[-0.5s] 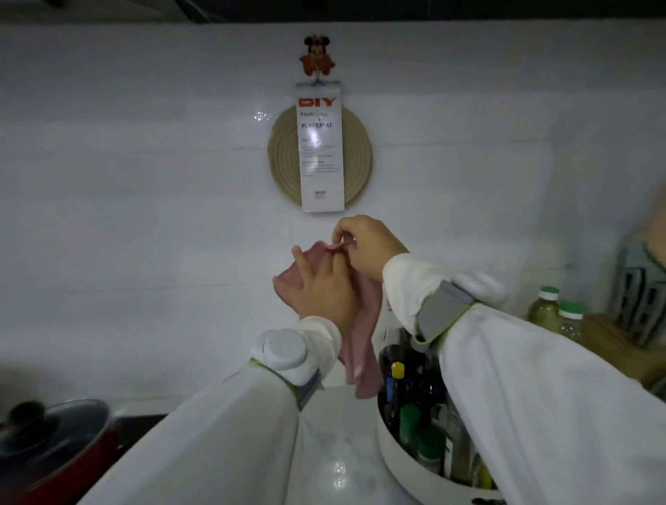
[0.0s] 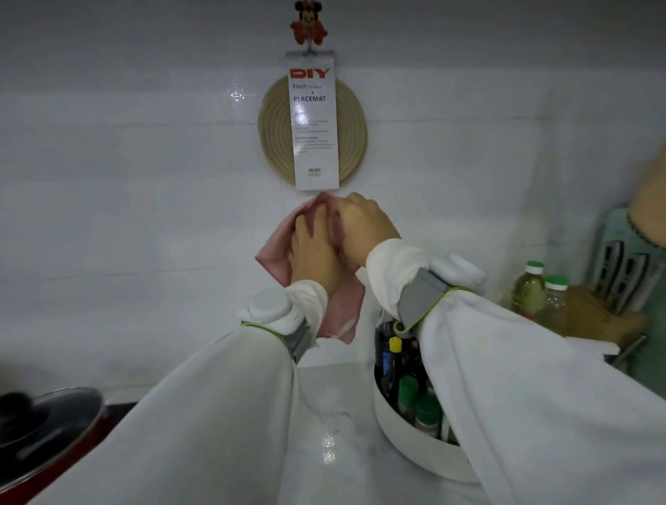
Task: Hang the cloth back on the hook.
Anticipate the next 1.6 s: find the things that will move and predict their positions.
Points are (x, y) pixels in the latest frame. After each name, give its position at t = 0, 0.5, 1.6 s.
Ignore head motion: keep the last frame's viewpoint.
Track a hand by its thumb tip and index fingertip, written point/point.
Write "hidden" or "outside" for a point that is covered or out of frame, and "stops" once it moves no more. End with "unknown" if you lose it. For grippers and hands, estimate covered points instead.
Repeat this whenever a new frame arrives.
pink cloth: (331, 269) (315, 204) (314, 132)
left hand: (342, 244)/(319, 204) (327, 180)/(323, 135) (318, 68)/(312, 44)
right hand: (346, 225)/(336, 212) (348, 213)/(328, 154) (322, 200)/(312, 174)

